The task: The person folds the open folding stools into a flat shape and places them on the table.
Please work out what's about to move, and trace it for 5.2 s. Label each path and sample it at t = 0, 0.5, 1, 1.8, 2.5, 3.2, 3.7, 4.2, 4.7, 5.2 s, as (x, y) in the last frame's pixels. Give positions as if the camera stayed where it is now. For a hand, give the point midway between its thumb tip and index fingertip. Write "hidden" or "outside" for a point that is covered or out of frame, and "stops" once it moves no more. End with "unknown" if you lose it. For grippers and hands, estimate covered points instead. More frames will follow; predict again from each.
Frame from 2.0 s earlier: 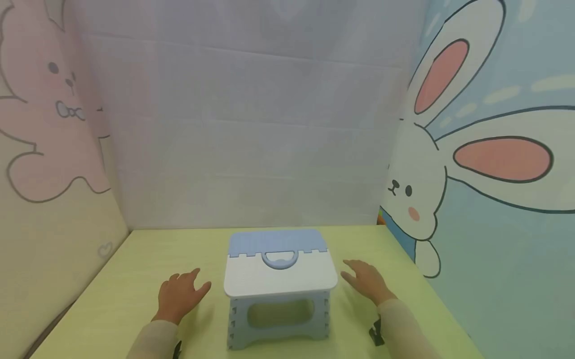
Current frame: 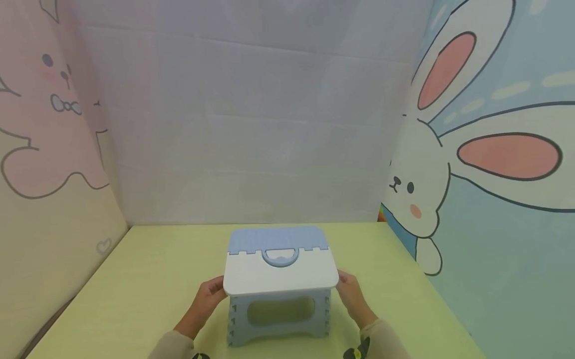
left hand: (233, 282) (236, 288) (241, 286) stops
right hand: (328, 272) (327, 274) (319, 279) (315, 279) (314, 278) stops

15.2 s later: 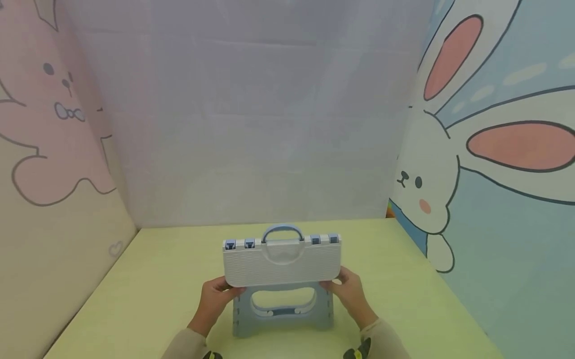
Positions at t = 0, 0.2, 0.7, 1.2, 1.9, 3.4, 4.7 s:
blue and white folding stool: (283, 279) (284, 280) (281, 284) (280, 286) (282, 287) stops
left hand: (242, 283) (243, 284) (240, 287) (238, 289) (240, 291) stops
right hand: (321, 273) (321, 275) (319, 281) (318, 282) (318, 285) (315, 290) (313, 294)

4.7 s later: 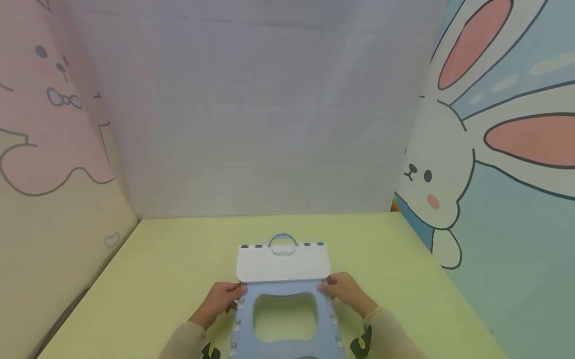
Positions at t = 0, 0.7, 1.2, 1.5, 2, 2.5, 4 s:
left hand: (246, 289) (248, 292) (248, 294) (248, 294) (249, 295) (249, 296) (248, 304)

